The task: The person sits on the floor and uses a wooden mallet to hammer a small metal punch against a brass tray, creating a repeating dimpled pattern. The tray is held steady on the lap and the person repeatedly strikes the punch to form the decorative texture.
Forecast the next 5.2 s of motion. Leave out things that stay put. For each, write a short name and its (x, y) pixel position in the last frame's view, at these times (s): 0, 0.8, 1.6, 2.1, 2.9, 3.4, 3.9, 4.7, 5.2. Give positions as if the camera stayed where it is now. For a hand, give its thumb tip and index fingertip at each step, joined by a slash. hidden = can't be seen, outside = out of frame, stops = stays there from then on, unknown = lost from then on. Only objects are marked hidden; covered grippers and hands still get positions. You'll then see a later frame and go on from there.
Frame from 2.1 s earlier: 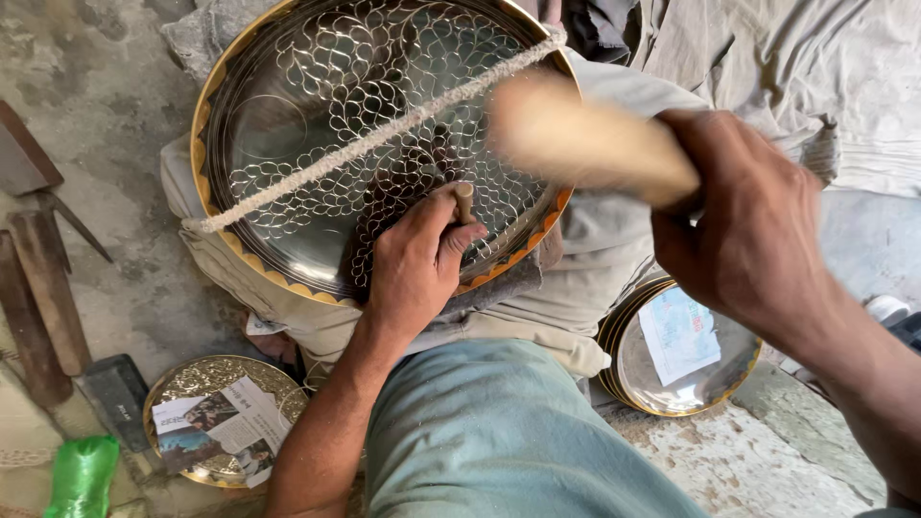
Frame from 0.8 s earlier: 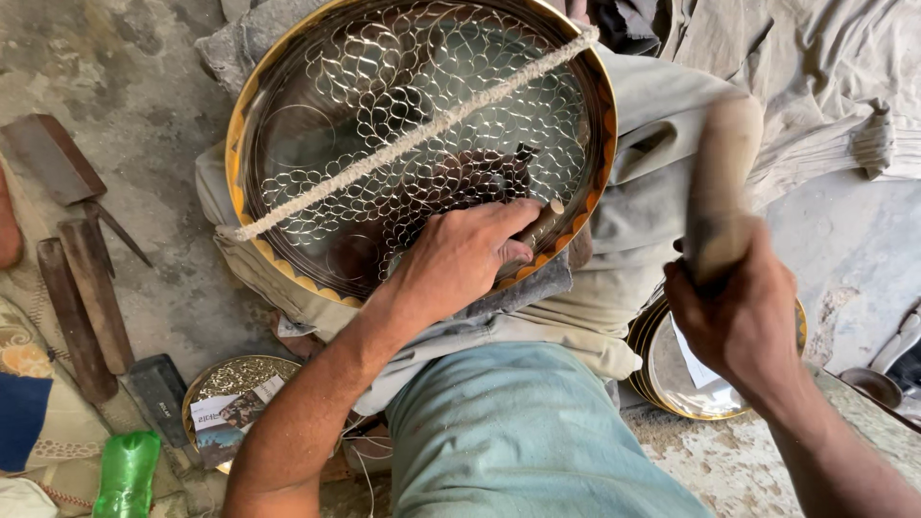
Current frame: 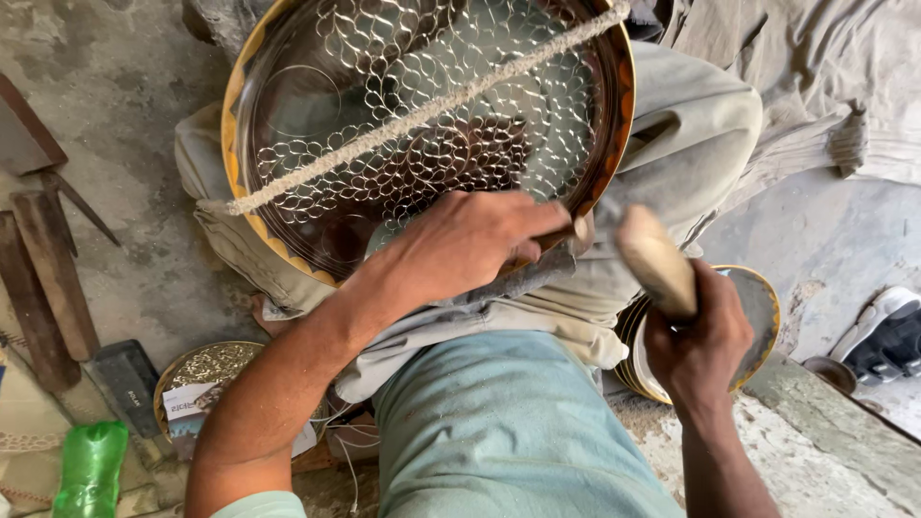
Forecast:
wooden mallet: (665, 273) (744, 218) (670, 103) (769, 176) (613, 174) (590, 156) (627, 166) (690, 151) (684, 149)
small metal punch: (561, 233) (578, 208) (494, 185) (398, 241) (443, 252) (448, 227) hidden hidden (264, 285)
left hand: (534, 233)/(555, 217) (556, 232)/(581, 201) (524, 210)/(502, 186) (436, 222)/(412, 224) (460, 233)/(448, 253) (470, 216)/(452, 206) (484, 211)/(466, 200) (462, 251)/(446, 177) (296, 260)/(258, 263)
right hand: (661, 289)/(689, 265) (700, 236)/(726, 205) (704, 169)/(707, 104) (763, 215)/(814, 178) (482, 130)/(450, 82) (646, 114)/(613, 89) (702, 143)/(667, 121) (651, 193)/(677, 160) (648, 192)/(675, 160)

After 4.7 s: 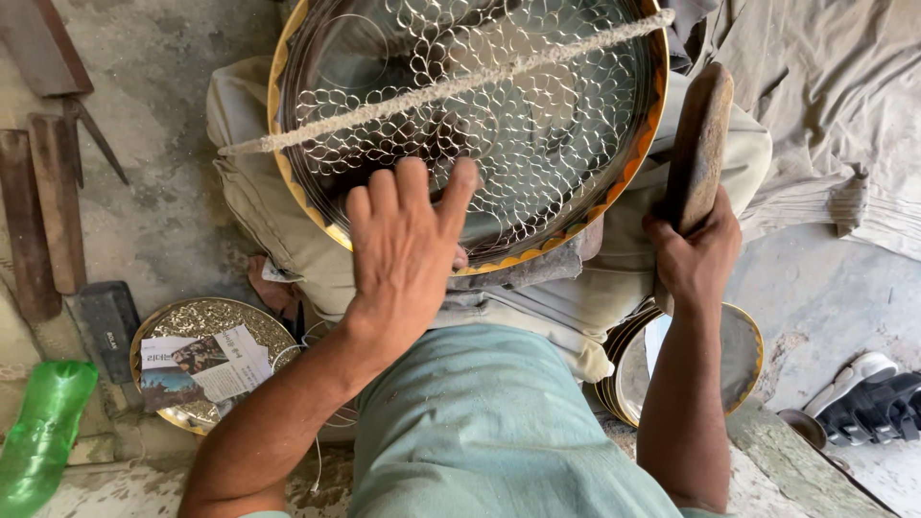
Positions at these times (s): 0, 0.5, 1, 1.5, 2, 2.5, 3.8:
wooden mallet: (694, 180) (688, 178) (679, 178) (698, 278) (643, 265) (640, 225) (637, 171)
small metal punch: hidden (270, 231) (345, 214) (554, 188) (557, 203) (531, 187) (461, 184)
left hand: (464, 237)/(461, 160) (305, 213)/(269, 208) (371, 217)/(354, 205) (524, 187)/(560, 176) (519, 185)/(559, 191) (491, 192)/(536, 172) (473, 204)/(467, 169)
right hand: (651, 214)/(681, 187) (649, 214)/(678, 188) (641, 217)/(668, 198) (634, 302)/(678, 277) (606, 282)/(657, 259) (637, 253)/(672, 214) (656, 175)/(651, 136)

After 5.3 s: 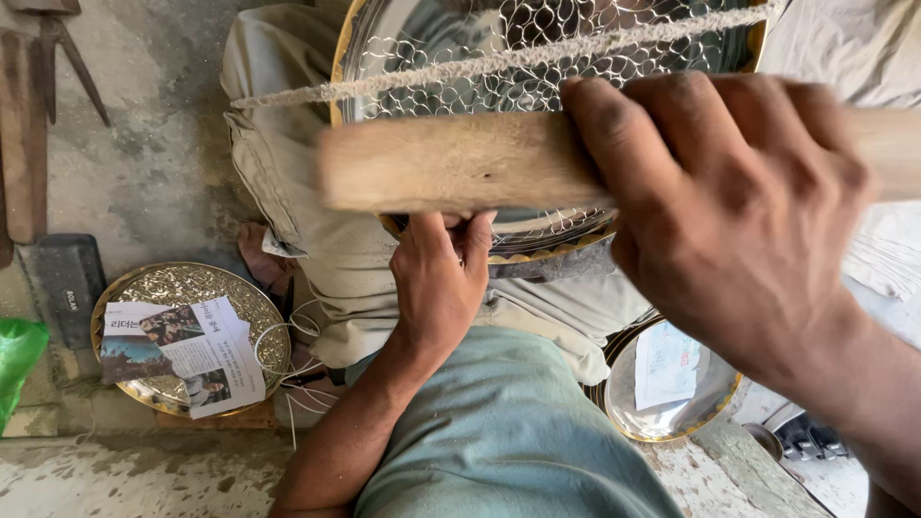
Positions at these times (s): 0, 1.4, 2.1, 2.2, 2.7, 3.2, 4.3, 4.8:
wooden mallet: (590, 158) (654, 167) (734, 229) (692, 246) (689, 291) (780, 255) (668, 175) (699, 186)
small metal punch: (455, 222) hidden (582, 194) (587, 206) (599, 199) (589, 189) (465, 193) (488, 188)
left hand: (493, 214)/(459, 214) (511, 207)/(481, 190) (554, 217)/(579, 185) (556, 221)/(586, 199) (558, 193)/(590, 194) (545, 206)/(586, 180) (495, 199)/(466, 189) (493, 205)/(486, 196)
right hand: (649, 143)/(629, 95) (694, 150)/(668, 92) (715, 269)/(743, 213) (688, 278)/(730, 237) (649, 300)/(705, 277) (688, 284)/(764, 245) (636, 165)/(615, 79) (730, 162)/(709, 80)

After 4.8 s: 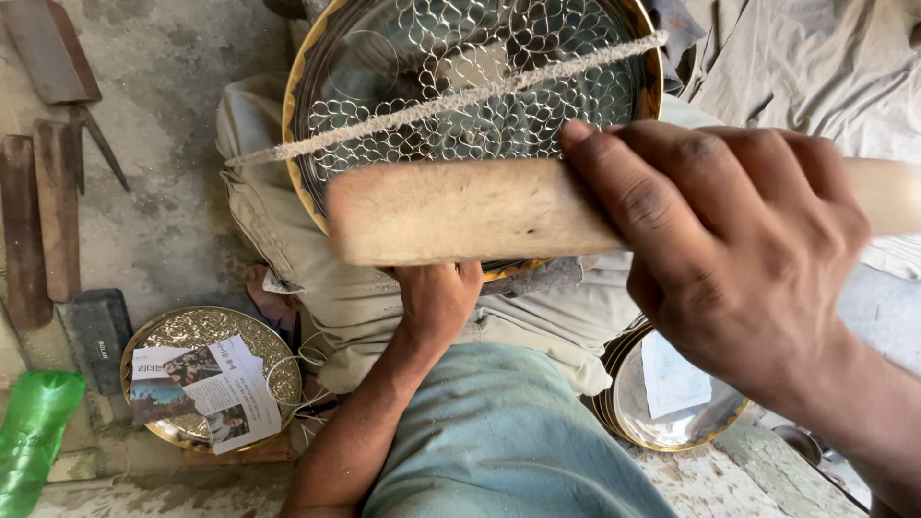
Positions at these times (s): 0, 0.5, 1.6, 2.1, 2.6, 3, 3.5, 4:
wooden mallet: (604, 206) (616, 180) (699, 283) (714, 247) (664, 252) (671, 190) (559, 217) (668, 178)
small metal punch: (457, 218) (479, 211) (557, 210) (563, 216) (542, 217) (429, 222) (472, 211) (513, 200)
left hand: (468, 232)/(459, 224) (498, 218)/(476, 212) (537, 229)/(560, 201) (507, 219)/(554, 209) (524, 226)/(538, 204) (464, 219)/(442, 221) (461, 230)/(448, 220) (516, 219)/(517, 191)
right hand: (634, 180)/(587, 118) (672, 187)/(619, 125) (654, 309)/(707, 280) (669, 269)/(700, 233) (689, 272)/(691, 226) (695, 228)/(713, 159) (586, 195)/(526, 134) (700, 230)/(698, 156)

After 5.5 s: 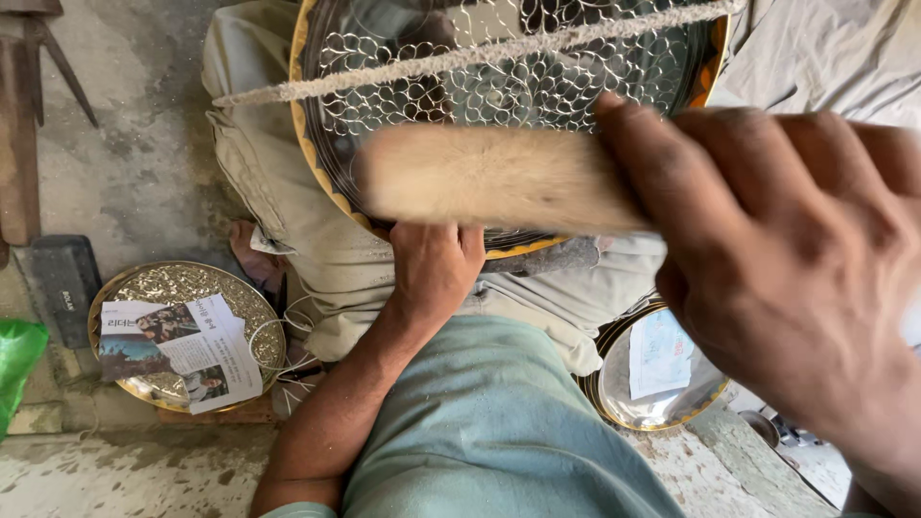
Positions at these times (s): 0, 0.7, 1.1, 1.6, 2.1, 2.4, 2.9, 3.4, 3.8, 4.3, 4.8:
wooden mallet: (612, 181) (722, 245) (683, 225) (663, 149) (620, 218) (735, 184) (668, 216) (677, 220) (685, 223) (666, 232) (686, 289)
small metal punch: hidden (581, 193) (580, 194) (485, 168) (401, 193) (344, 210) (372, 260) (334, 294) (333, 295) (445, 183) (585, 203)
left hand: (483, 192)/(470, 185) (532, 204)/(572, 175) (532, 205)/(568, 183) (498, 188)/(486, 162) (474, 206)/(449, 190) (387, 215)/(358, 206) (415, 270)/(386, 256) (375, 301)/(349, 284) (373, 306)/(348, 289) (469, 216)/(462, 177) (551, 213)/(591, 189)
right hand: (671, 173)/(627, 85) (683, 280)/(738, 248) (670, 252)/(717, 224) (731, 182)/(715, 114) (689, 234)/(674, 157) (667, 217)/(690, 218) (630, 232)/(650, 226) (637, 228)/(648, 223) (642, 230)/(652, 228) (621, 246)/(646, 241) (641, 321)/(688, 287)

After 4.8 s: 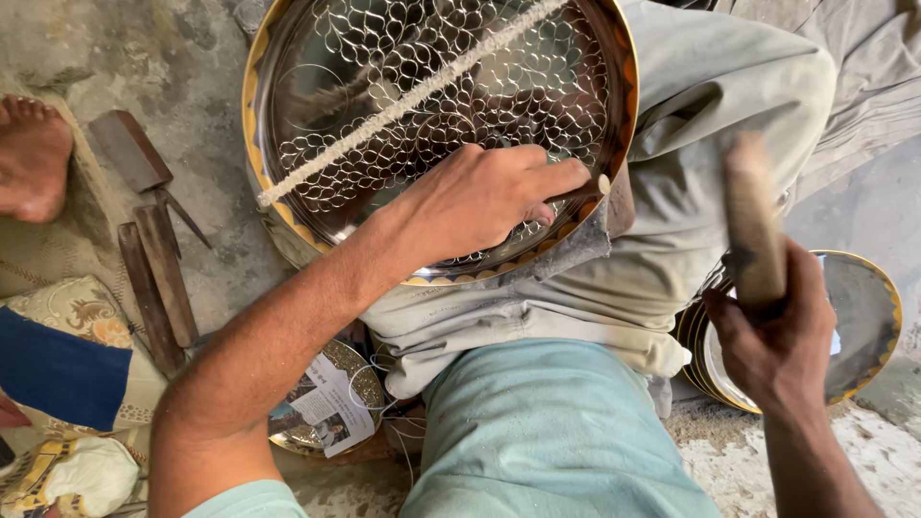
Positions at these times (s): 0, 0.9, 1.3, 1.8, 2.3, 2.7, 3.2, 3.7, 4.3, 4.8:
wooden mallet: (755, 242) (673, 294) (744, 256) (718, 247) (673, 127) (605, 165) (716, 193) (715, 283) (830, 199) (628, 139)
small metal punch: (583, 190) (584, 237) (576, 185) (593, 213) (514, 187) (530, 188) (552, 189) (595, 241) (552, 184) (466, 203)
left hand: (552, 211)/(582, 175) (545, 224)/(579, 221) (550, 204)/(574, 171) (550, 198)/(576, 190) (514, 209)/(511, 183) (482, 213)/(461, 205) (515, 198)/(538, 176) (555, 226)/(561, 224) (524, 208)/(537, 175) (491, 209)/(475, 191)
right hand: (709, 292)/(758, 239) (675, 311)/(699, 279) (693, 304)/(730, 280) (712, 265)/(743, 237) (737, 171)/(741, 117) (710, 177)/(653, 113) (739, 211)/(749, 174) (685, 298)/(708, 275) (725, 237)/(781, 196) (713, 145)/(673, 93)

